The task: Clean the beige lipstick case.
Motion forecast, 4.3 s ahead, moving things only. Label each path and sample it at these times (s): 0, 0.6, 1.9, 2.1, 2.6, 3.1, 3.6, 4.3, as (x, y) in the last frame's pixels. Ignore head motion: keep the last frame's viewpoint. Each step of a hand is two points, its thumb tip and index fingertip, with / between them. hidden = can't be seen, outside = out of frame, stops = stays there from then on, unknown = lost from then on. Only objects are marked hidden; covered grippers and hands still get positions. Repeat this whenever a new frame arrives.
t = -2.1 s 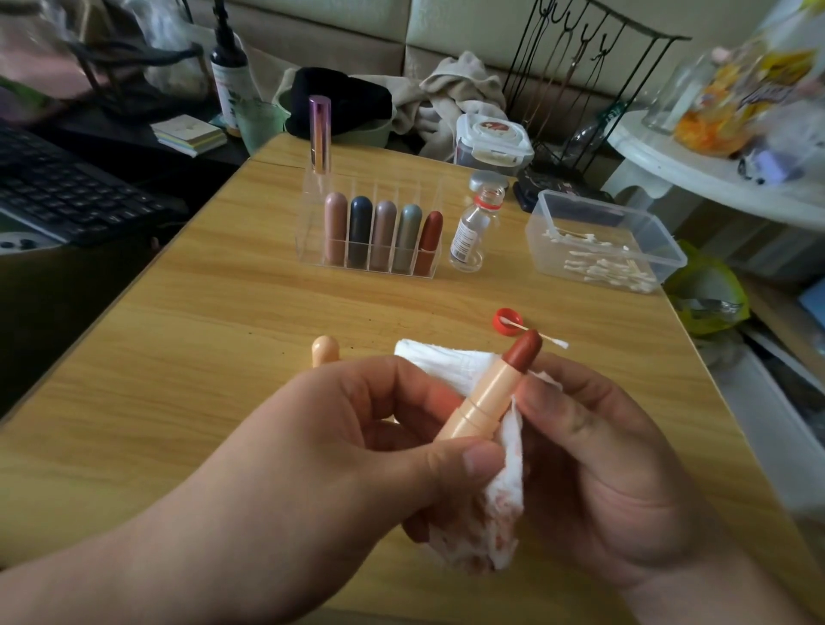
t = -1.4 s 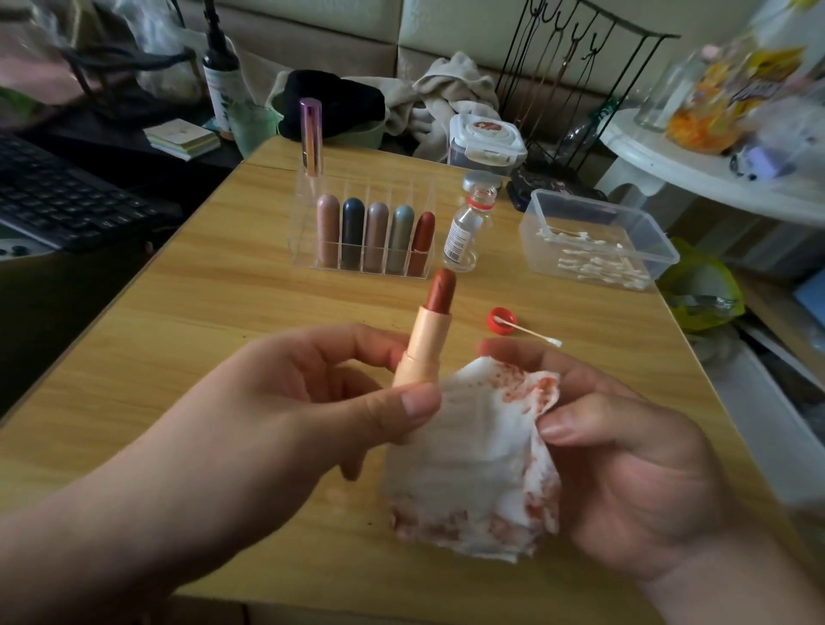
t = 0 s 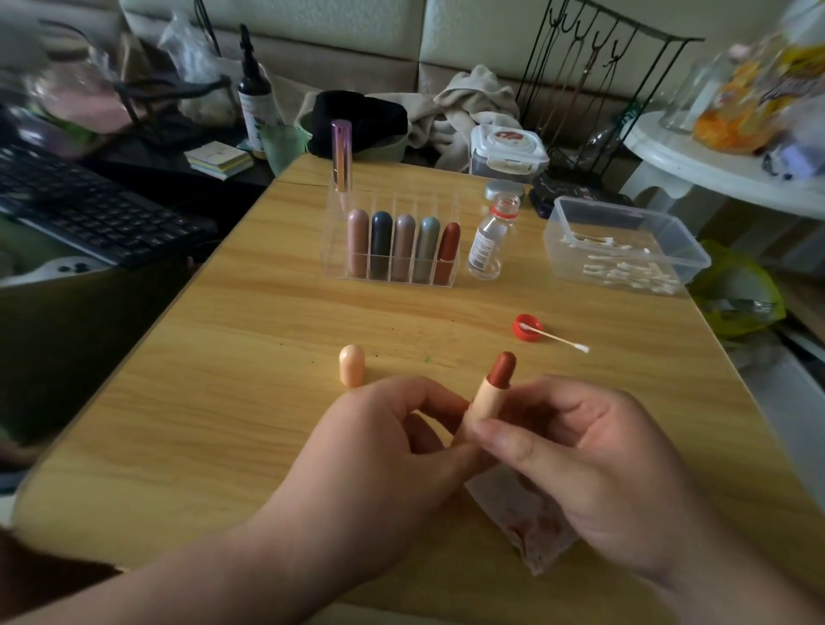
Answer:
beige lipstick tube with red tip: (487, 399) (496, 363) (480, 354) stops
beige lipstick cap: (352, 366) (352, 366) (389, 359) (408, 385) (431, 419) (441, 422) (442, 410) (424, 362)
cotton swab: (554, 338) (554, 338) (554, 338) (569, 332) (573, 316) (570, 310) (583, 299) hidden
left hand: (507, 441)/(481, 427) (394, 357)/(389, 272) (402, 400)/(376, 364) (423, 447)/(396, 389) (437, 452)/(440, 440) (479, 467)/(454, 446) (475, 515)/(448, 419) (425, 353)/(440, 372)
right hand: (483, 442)/(469, 421) (475, 383)/(482, 386) (613, 322)/(624, 296) (566, 358)/(571, 321) (554, 322)/(555, 312) (559, 301)/(555, 317) (566, 298)/(569, 308) (624, 285)/(617, 267)

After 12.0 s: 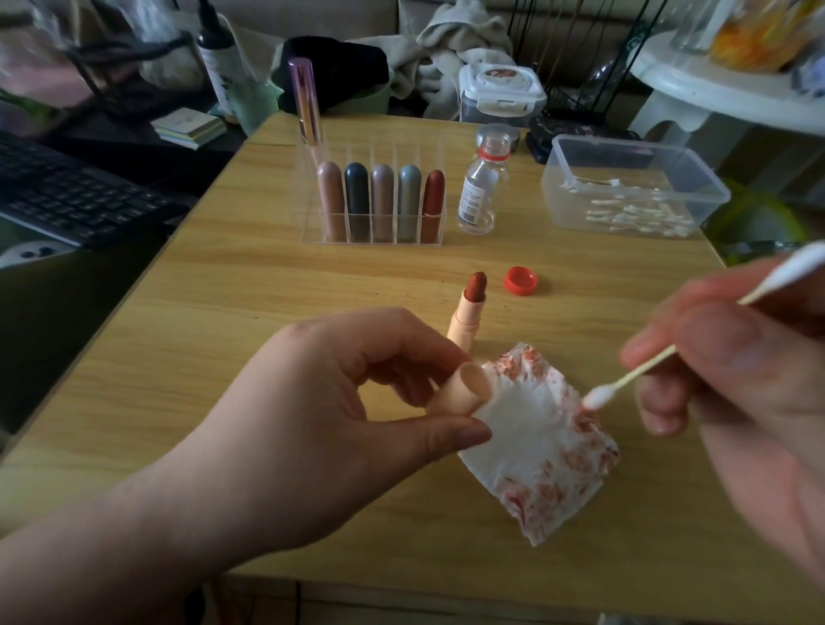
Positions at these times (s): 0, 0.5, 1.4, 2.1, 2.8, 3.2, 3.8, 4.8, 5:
beige lipstick tube with red tip: (467, 316) (467, 316) (467, 316) (467, 316) (449, 291) (473, 311) (490, 335) (489, 327) (474, 345)
beige lipstick cap: (460, 392) (369, 308) (390, 321) stops
cotton swab: (703, 329) (664, 310) (632, 300) (616, 300) (637, 281) (581, 316) (559, 335) (560, 348) (561, 359)
left hand: (492, 432)/(483, 376) (400, 306)/(400, 304) (407, 310)/(410, 323) (512, 354)/(468, 284) (504, 383)/(484, 378) (512, 394)/(515, 391) (515, 411)/(541, 417) (537, 426)/(533, 392) (546, 458)/(515, 397)
right hand: (798, 341)/(626, 358) (705, 294)/(637, 278) (650, 312)/(628, 310) (629, 302)/(618, 306) (691, 311)/(648, 299) (613, 352)/(582, 340) (574, 358)/(549, 355) (578, 364)/(573, 368) (584, 380)/(595, 395)

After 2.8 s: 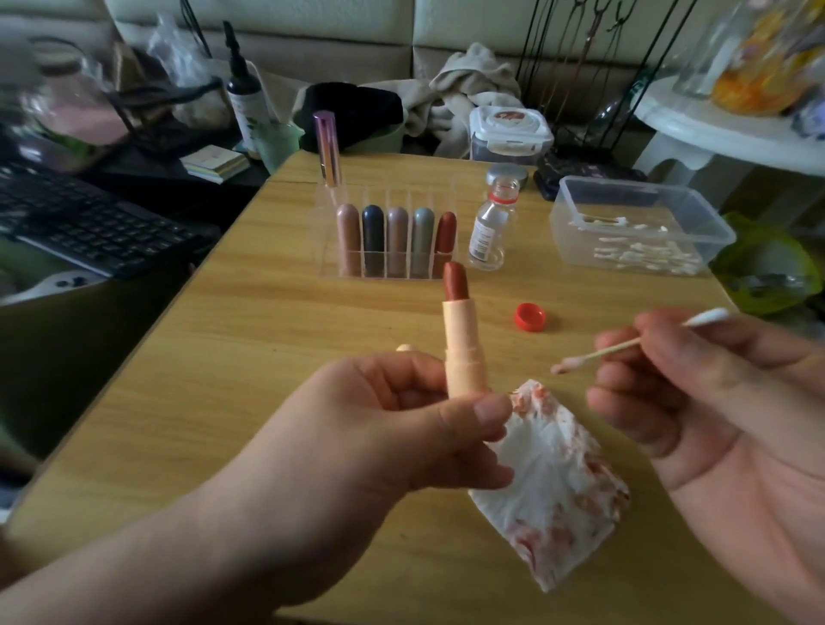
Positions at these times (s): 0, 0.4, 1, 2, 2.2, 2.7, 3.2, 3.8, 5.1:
beige lipstick tube with red tip: (462, 338) (485, 357) (501, 381) (500, 375) (486, 390) (501, 381) (493, 378) (485, 386) (504, 392)
cotton swab: (639, 340) (586, 372) (566, 391) (567, 404) (568, 414) (567, 409) (556, 413) (549, 426) (560, 415)
left hand: (515, 430)/(495, 421) (522, 440)/(525, 436) (525, 458)/(551, 461) (546, 476)/(543, 439) (555, 507)/(525, 441) (544, 446)/(562, 459) (551, 472)/(533, 423) (551, 491)/(489, 431) (549, 488)/(551, 413)
right hand: (690, 372)/(650, 357) (618, 407)/(589, 392) (581, 411)/(557, 407) (585, 417)/(580, 421) (590, 433)/(601, 447) (580, 416)/(600, 438) (578, 420)/(600, 443) (566, 425)/(589, 455) (573, 403)/(610, 449)

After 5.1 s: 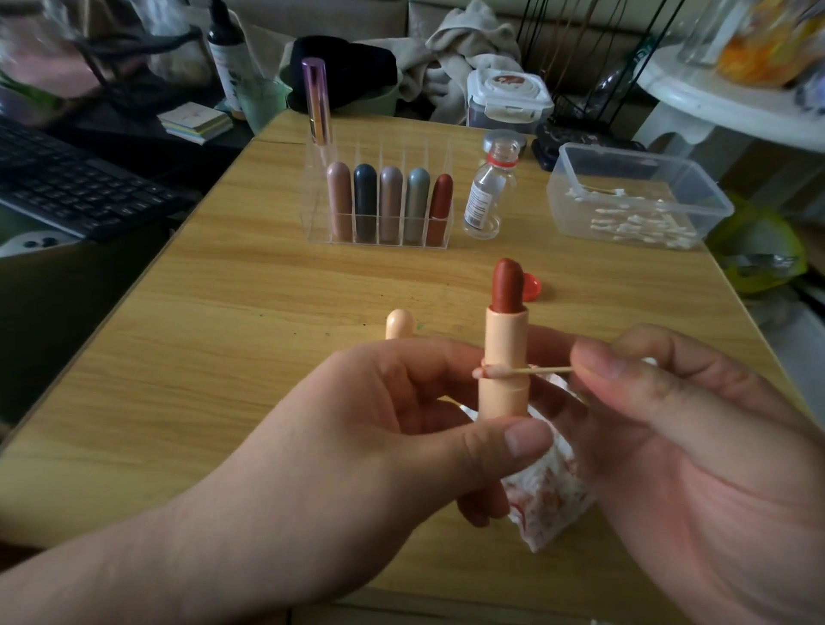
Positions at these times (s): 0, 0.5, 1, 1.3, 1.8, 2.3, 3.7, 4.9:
beige lipstick tube with red tip: (504, 350) (499, 352) (484, 331) (406, 253) (407, 284) (402, 279) (473, 334) (541, 398)
stained white wipe: (544, 483) (544, 483) (544, 483) (544, 483) (544, 483) (544, 483) (536, 368) (512, 375)
cotton swab: (565, 370) (561, 371) (584, 328) (630, 272) (544, 288) (551, 296) (559, 296) (559, 296)
left hand: (550, 445)/(551, 373) (544, 438)/(526, 393) (540, 413)/(486, 384) (459, 327)/(425, 312) (456, 339)/(416, 323) (440, 351)/(414, 324) (518, 419)/(488, 371) (509, 468)/(511, 403)
right hand: (577, 360)/(612, 407) (584, 376)/(600, 401) (625, 345)/(619, 358) (608, 286)/(629, 280) (553, 296)/(554, 304) (555, 311)/(562, 316) (509, 368)/(518, 342) (519, 462)/(530, 428)

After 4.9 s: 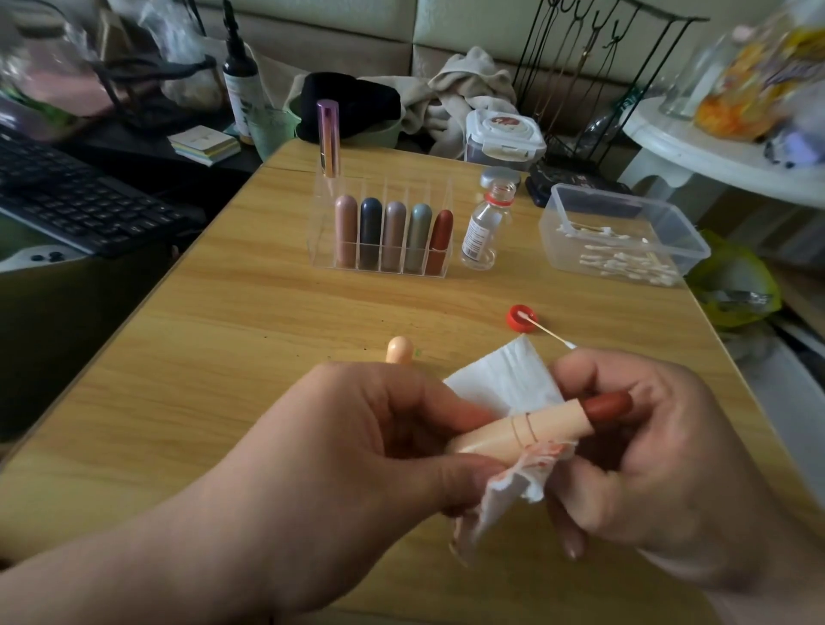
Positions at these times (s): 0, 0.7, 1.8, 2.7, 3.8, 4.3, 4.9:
beige lipstick tube with red tip: (535, 428) (561, 427) (535, 431) (414, 223) (447, 320) stops
beige lipstick cap: (398, 350) (398, 350) (398, 350) (398, 350) (398, 350) (408, 349) (479, 401)
stained white wipe: (509, 406) (524, 398) (516, 403) (535, 415) (567, 416) (576, 417) (555, 477)
left hand: (506, 493)/(507, 432) (524, 453)/(521, 441) (497, 438)/(472, 418) (428, 281)/(425, 258) (468, 346)/(445, 328) (433, 368)/(429, 340) (488, 451)/(493, 408)
right hand: (515, 488)/(525, 456) (533, 475)/(538, 448) (539, 469)/(532, 447) (546, 394)/(513, 374) (578, 387)/(547, 368) (569, 395)/(558, 385) (542, 430)/(533, 410)

